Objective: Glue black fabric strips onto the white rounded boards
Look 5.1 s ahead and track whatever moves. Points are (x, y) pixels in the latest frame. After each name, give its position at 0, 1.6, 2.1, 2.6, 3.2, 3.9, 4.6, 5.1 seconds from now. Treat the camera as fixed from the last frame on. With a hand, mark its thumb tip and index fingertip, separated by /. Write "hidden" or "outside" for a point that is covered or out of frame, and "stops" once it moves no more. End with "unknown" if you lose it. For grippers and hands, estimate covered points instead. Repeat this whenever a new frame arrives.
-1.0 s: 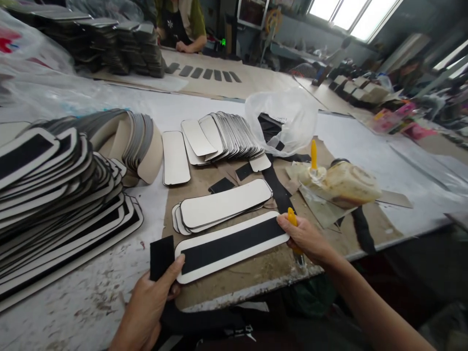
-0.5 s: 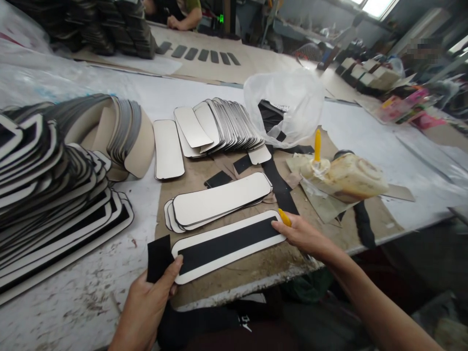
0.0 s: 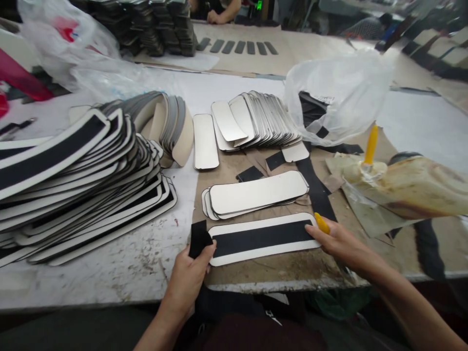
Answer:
yellow-handled glue brush: (324, 226) (432, 150) (400, 150) (345, 167) (272, 190) (320, 183) (254, 235) (286, 239)
bunch of black fabric strips: (200, 240) hidden hidden (193, 204) (193, 206) (195, 207) (216, 243) (239, 248)
right hand: (305, 226)/(310, 234) (425, 141)/(424, 147) (382, 149)/(379, 154) unknown

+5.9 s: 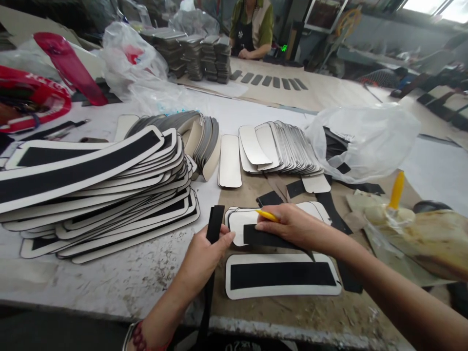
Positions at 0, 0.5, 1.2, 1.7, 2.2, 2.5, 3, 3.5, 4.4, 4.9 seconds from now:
yellow-handled glue brush: (271, 217) (249, 214) (244, 215) (242, 214) (317, 222) (315, 213) (309, 211) (315, 209) (368, 236) (374, 253)
bunch of black fabric strips: (215, 224) (218, 222) (223, 222) (223, 221) (220, 223) (218, 225) (216, 225) (215, 224) (209, 233) (206, 236)
white rounded board: (276, 224) (276, 224) (276, 224) (276, 224) (276, 224) (276, 224) (276, 224) (272, 225) (284, 242) (286, 248)
black fabric strip: (276, 239) (263, 231) (263, 234) (260, 233) (272, 229) (270, 226) (267, 226) (268, 227) (282, 240) (285, 245)
left hand: (235, 232)/(229, 234) (235, 228)/(229, 235) (236, 226)/(230, 233) (234, 224)/(231, 228) (235, 226)/(229, 232) (233, 228)/(221, 241) (234, 229)/(224, 235) (234, 230)/(220, 239) (229, 237)/(225, 239) (227, 238)/(224, 232)
right hand: (258, 225)/(266, 233) (244, 221)/(247, 224) (243, 222)/(245, 219) (242, 222)/(245, 218) (302, 225)/(310, 231) (305, 216)/(311, 217) (300, 214)/(309, 215) (307, 211)/(317, 211) (338, 229)/(349, 243) (343, 243)/(357, 257)

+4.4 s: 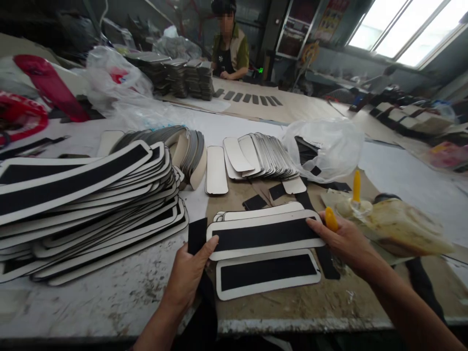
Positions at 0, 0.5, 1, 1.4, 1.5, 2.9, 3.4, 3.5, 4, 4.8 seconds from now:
yellow-handled glue brush: (331, 222) (336, 235) (339, 251) (341, 254) (343, 255) (347, 257) (346, 260) (344, 259) (345, 267) (392, 232)
bunch of black fabric strips: (197, 237) (195, 240) (197, 242) (198, 240) (201, 239) (197, 246) (191, 247) (191, 246) (200, 257) hidden
white rounded board: (265, 235) (267, 240) (275, 247) (269, 248) (270, 248) (270, 254) (271, 253) (271, 253) (278, 261) (268, 269)
black fabric strip: (265, 235) (267, 239) (274, 246) (262, 248) (264, 248) (267, 253) (270, 252) (270, 252) (278, 260) (267, 269)
left hand: (216, 238)/(213, 241) (215, 239)/(213, 235) (220, 244)/(216, 242) (219, 242)/(215, 245) (219, 241)/(216, 247) (217, 246)/(212, 243) (216, 247)/(214, 243) (216, 246)/(214, 246) (215, 251)/(220, 269) unknown
right hand: (309, 220)/(319, 231) (313, 230)/(326, 242) (320, 232)/(326, 242) (325, 230)/(327, 251) (325, 231)/(328, 251) (319, 249)/(333, 262) (321, 242)/(330, 255) (321, 241)/(329, 255) (321, 250)/(329, 261) (393, 213)/(365, 222)

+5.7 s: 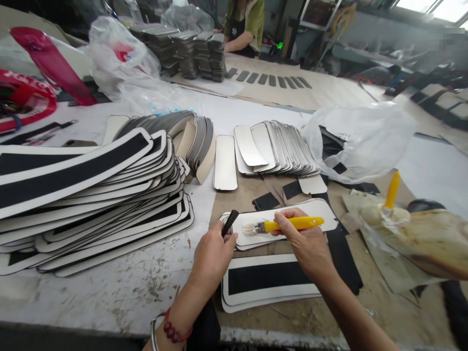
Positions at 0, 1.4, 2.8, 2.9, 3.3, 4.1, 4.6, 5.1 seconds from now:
yellow-handled glue brush: (285, 225) (282, 242) (313, 275) (324, 278) (344, 306) (273, 223) (252, 223) (248, 224)
bunch of black fabric strips: (229, 224) (226, 233) (253, 274) (257, 276) (284, 303) (220, 238) (223, 239) (241, 251)
black fabric strip: hidden hidden (275, 254) (281, 254) (305, 269) (288, 248) (275, 238) (278, 240)
left hand: (233, 235)/(231, 234) (233, 236)/(230, 240) (278, 291)/(281, 299) (279, 292)/(282, 300) (306, 315)/(304, 324) (240, 245)/(231, 245) (236, 244)/(231, 245) (229, 256)/(243, 236)
right hand: (279, 214)/(279, 219) (281, 231)/(280, 236) (283, 264)/(292, 284) (291, 264)/(298, 281) (319, 273)/(313, 275) (264, 232)/(271, 237) (252, 226)/(253, 226) (251, 225)/(251, 224)

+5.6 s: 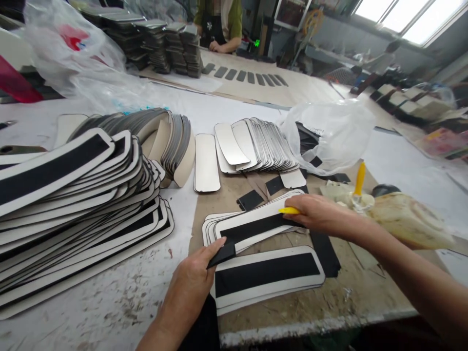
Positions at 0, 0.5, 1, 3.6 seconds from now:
yellow-handled glue brush: (292, 211) (287, 201) (284, 201) (357, 264)
bunch of black fabric strips: (222, 253) (221, 254) (221, 255) (170, 256)
white rounded board: (260, 223) (260, 223) (260, 223) (267, 253)
black fabric strip: (257, 226) (256, 224) (257, 224) (266, 252)
left hand: (211, 259)/(225, 238) (213, 258)/(225, 239) (213, 255)/(227, 239) (194, 256)/(193, 241)
right hand: (284, 213)/(289, 217) (284, 205)/(290, 204) (283, 208)/(288, 203) (330, 250)/(327, 256)

